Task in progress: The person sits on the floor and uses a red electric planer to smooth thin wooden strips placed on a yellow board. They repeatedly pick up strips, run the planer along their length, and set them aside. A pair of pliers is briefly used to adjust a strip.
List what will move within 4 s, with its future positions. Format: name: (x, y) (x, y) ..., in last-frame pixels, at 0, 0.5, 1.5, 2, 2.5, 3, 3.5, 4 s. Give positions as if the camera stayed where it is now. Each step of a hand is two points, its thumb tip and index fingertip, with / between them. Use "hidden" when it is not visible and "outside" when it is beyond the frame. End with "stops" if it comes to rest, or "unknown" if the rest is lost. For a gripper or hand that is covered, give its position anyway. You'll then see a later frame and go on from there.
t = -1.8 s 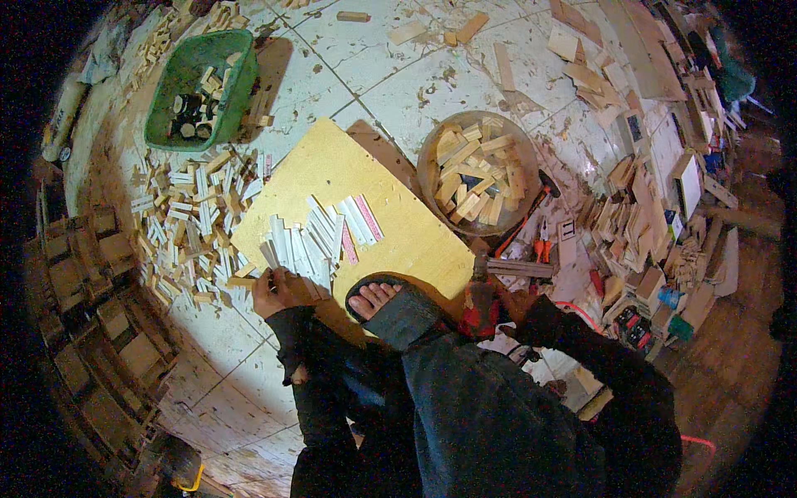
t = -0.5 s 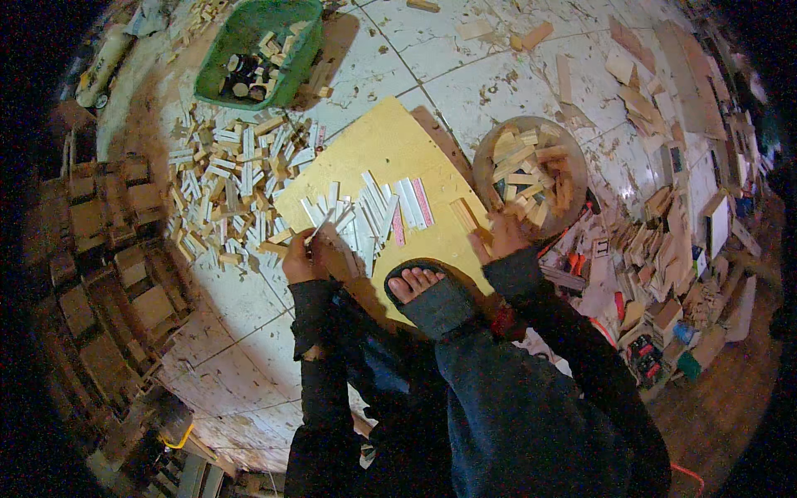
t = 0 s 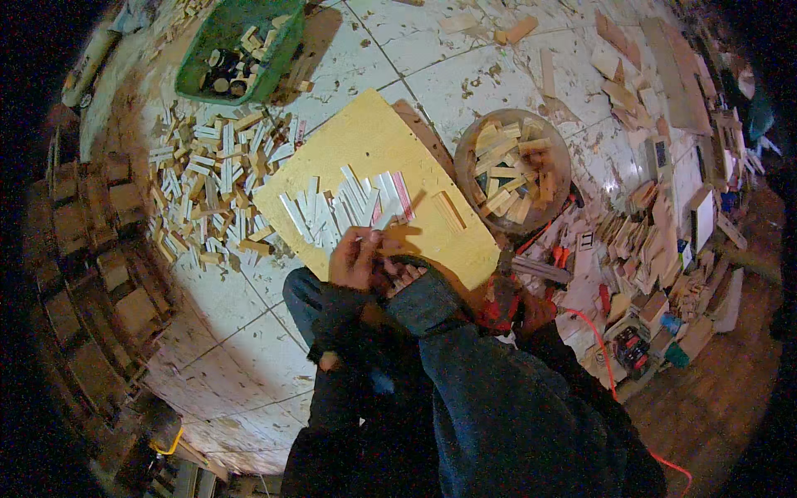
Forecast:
red and black nail gun: (504, 303) (554, 268) (547, 264) (510, 242) (489, 235) (532, 247) (546, 276) (537, 262)
thin white strip: (384, 222) (464, 198) (455, 221) (442, 222) (440, 223) (453, 214) (443, 218) (443, 218)
thin white strip: hidden hidden hidden hidden hidden hidden (299, 219) (441, 227)
left hand: (373, 237)/(376, 239) (459, 204)/(455, 205) (442, 233)/(444, 233) (426, 228)/(434, 231) (428, 229)/(431, 234) (438, 223)/(442, 228) (308, 225)/(298, 230) (427, 238)/(426, 232)
right hand: (514, 306)/(519, 280) (529, 264)/(530, 230) (532, 268)/(527, 240) (499, 243)/(493, 214) (484, 242)/(474, 213) (504, 226)/(501, 195) (529, 294)/(530, 269) (525, 276)/(522, 249)

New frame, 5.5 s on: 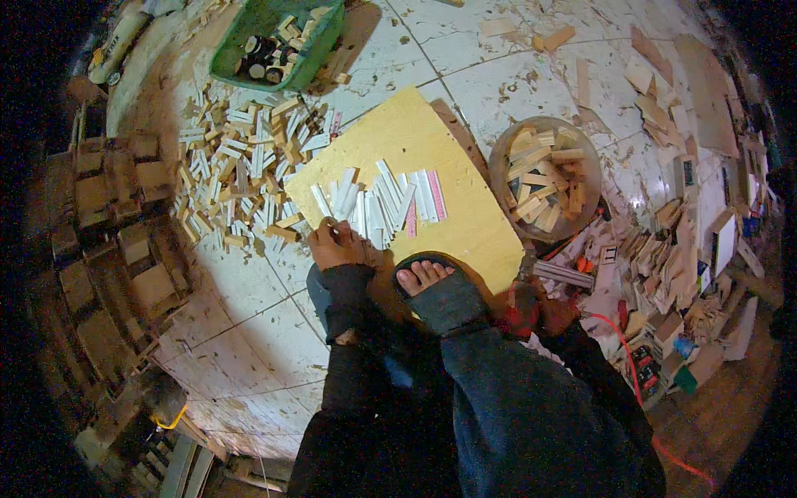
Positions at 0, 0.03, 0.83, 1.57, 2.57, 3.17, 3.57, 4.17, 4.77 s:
red and black nail gun: (523, 305) (522, 305) (526, 305) (526, 305) (531, 240) (547, 242) (565, 274) (563, 270) (557, 275)
thin white strip: hidden hidden (344, 204) (460, 217) stops
left hand: (345, 227)/(330, 222) (343, 226)/(331, 222) (338, 226)/(334, 222) (442, 228)/(446, 220) (448, 229)/(450, 226) (454, 224)/(455, 223) (366, 228)/(351, 221) (368, 231)/(362, 222) (373, 229)/(365, 224)
right hand: (531, 314)/(539, 282) (531, 313)/(541, 282) (547, 181)/(554, 167) (554, 274)/(563, 256) (511, 255)/(514, 215) (524, 255)/(530, 213) (548, 305)/(557, 270) (539, 298)/(547, 261) (530, 293)/(538, 255)

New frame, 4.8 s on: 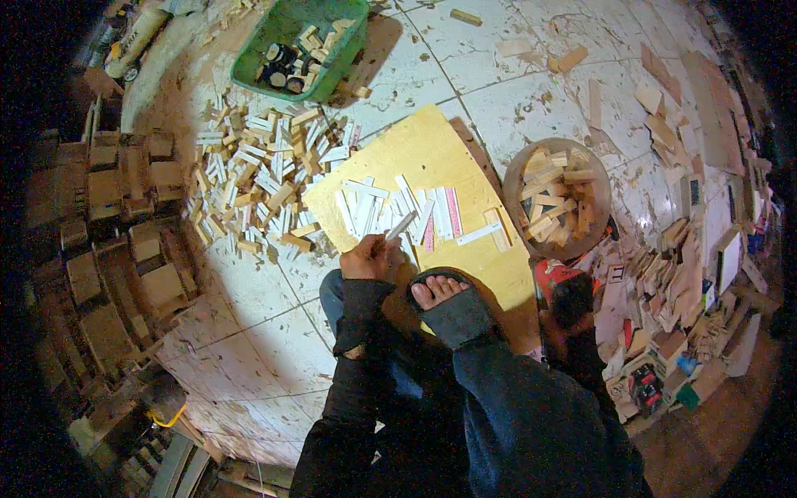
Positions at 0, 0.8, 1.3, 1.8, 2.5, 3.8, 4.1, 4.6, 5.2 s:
red and black nail gun: (567, 293) (564, 293) (561, 286) (548, 268) (544, 259) (531, 323) stops
thin white strip: (398, 228) (392, 220) (481, 245) (490, 245) (489, 243) hidden hidden hidden hidden
thin white strip: hidden hidden hidden hidden hidden (341, 211) (353, 206) (433, 227) (479, 238)
left hand: (389, 242)/(381, 238) (386, 236)/(381, 228) (468, 260)/(474, 258) (475, 252)/(468, 255) (474, 246)/(464, 248) (349, 233)/(340, 234) (342, 228)/(342, 226) (415, 244)/(416, 241) (455, 246)/(461, 248)
right hand: (540, 309)/(549, 273) (540, 318)/(548, 281) (532, 307)/(538, 265) (524, 293)/(530, 250) (519, 281)/(526, 235) (536, 345)/(547, 303) (571, 244)/(574, 230) (544, 206)/(543, 193) (541, 254)/(550, 240)

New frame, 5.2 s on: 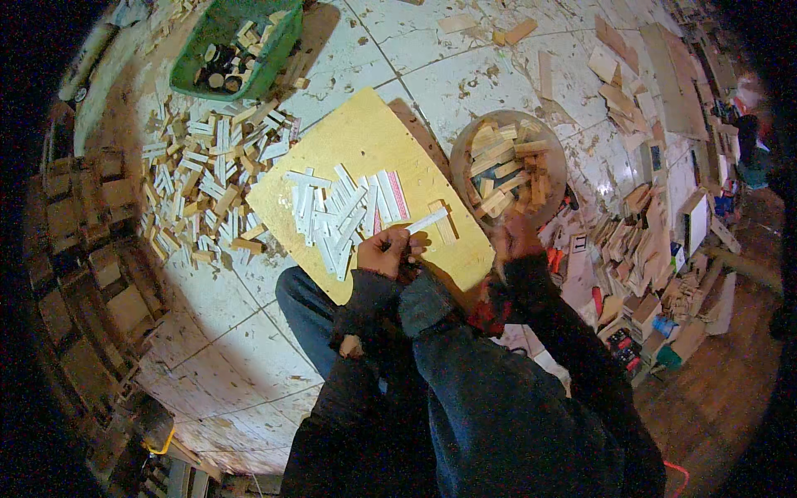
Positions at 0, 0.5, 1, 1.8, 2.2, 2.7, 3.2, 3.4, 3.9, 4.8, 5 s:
red and black nail gun: (492, 305) (497, 301) (515, 260) (488, 239) (522, 249) (533, 280) (536, 280) (528, 271) (506, 250) (515, 275) (500, 301)
small wooden block: (442, 222) (442, 222) (442, 222) (442, 222) (442, 222) (442, 222) (442, 222) (442, 222) (442, 222) (441, 208) (328, 161)
thin white strip: (427, 220) (429, 225) (426, 225) (424, 226) (431, 221) (438, 221) (438, 221) (438, 221) (438, 221) (424, 212) (290, 164)
thin white strip: hidden hidden hidden hidden hidden hidden (346, 178) (438, 227) (446, 229) (430, 223) (301, 172)
left hand: (404, 231)/(411, 232) (406, 230)/(410, 232) (408, 229)/(414, 237) (411, 232)/(419, 237) (414, 225)/(424, 232) (303, 208)/(290, 196) (333, 206)/(337, 205) (419, 239)/(426, 238) (430, 236)/(427, 246) (415, 230)/(419, 234) (310, 218)/(298, 204)
right hand: (497, 230)/(505, 215) (508, 321)/(508, 288) (495, 291)/(493, 252) (477, 282)/(474, 243) (500, 286)/(501, 247) (522, 310)/(528, 278) (517, 301)/(521, 269) (510, 289)/(511, 257) (496, 271)/(492, 239) (498, 303)/(505, 258) (501, 318)/(510, 274)

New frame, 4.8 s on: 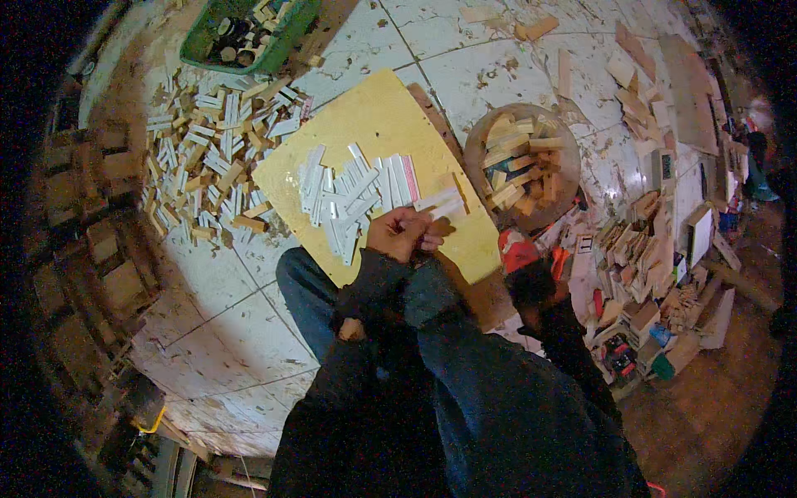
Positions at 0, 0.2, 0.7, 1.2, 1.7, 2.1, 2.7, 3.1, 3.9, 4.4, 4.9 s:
red and black nail gun: (526, 270) (507, 296) (503, 295) (506, 301) (506, 301) (506, 301) (505, 295) (522, 290) (505, 234) (544, 261) (542, 276)
small wooden block: (453, 197) (341, 140) (331, 91) stops
thin white strip: (436, 199) (302, 140) hidden hidden hidden hidden hidden hidden hidden hidden hidden
thin white strip: (442, 210) (313, 149) hidden hidden hidden hidden hidden hidden hidden hidden hidden
small wooden block: hidden hidden hidden hidden (504, 144) (476, 195) (468, 201) stops
thin white strip: hidden hidden hidden hidden hidden (392, 168) (456, 214) (453, 208) (451, 210) (468, 203) (455, 206)
left hand: (425, 217)/(429, 221) (319, 197)/(307, 182) (354, 231)/(345, 208) (399, 195)/(390, 170) (395, 192)/(391, 184) (405, 183)/(391, 183) (443, 217)/(442, 218) (442, 209)/(444, 207) (445, 213)/(446, 210) (451, 207)/(450, 203) (372, 188)/(371, 179)
right hand: (504, 297)/(514, 253) (505, 313)/(516, 269) (508, 308)/(518, 273) (531, 204)/(539, 186) (493, 143)/(504, 118) (469, 205)/(472, 205) (515, 303)/(520, 284) (503, 280)/(508, 245) (490, 245)/(488, 218) (526, 274)/(528, 250) (523, 308)/(527, 288)

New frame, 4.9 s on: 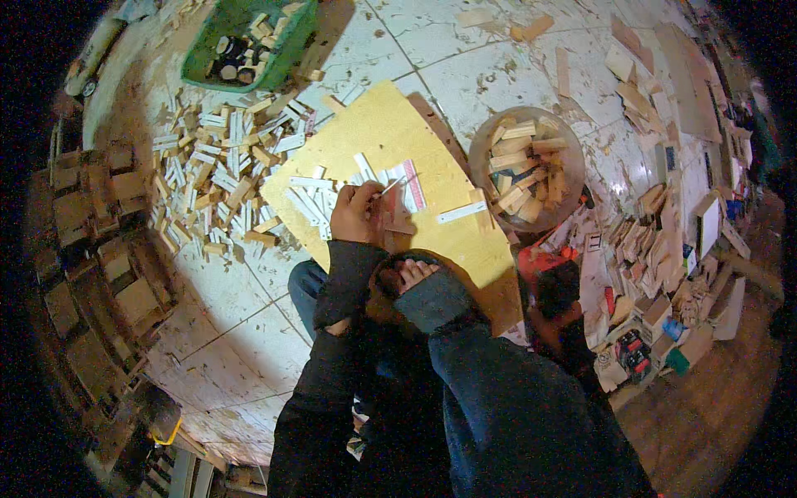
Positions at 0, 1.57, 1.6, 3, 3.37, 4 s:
red and black nail gun: (550, 279) (538, 246) (542, 249) (529, 301) (523, 310) (523, 310)
thin white strip: (391, 186) (467, 222) (467, 222) hidden hidden hidden
thin white strip: hidden hidden hidden (374, 220) (400, 209) (430, 217)
left hand: (379, 199)/(377, 191) (459, 227)/(443, 225) (459, 227)/(444, 224) (359, 212)/(351, 212) (380, 214)/(377, 206) (411, 228)/(412, 220)
right hand: (533, 311)/(537, 291) (518, 265)/(519, 238) (521, 268)/(522, 241) (522, 320)/(533, 284) (521, 188)/(517, 170) (467, 215)/(469, 202)

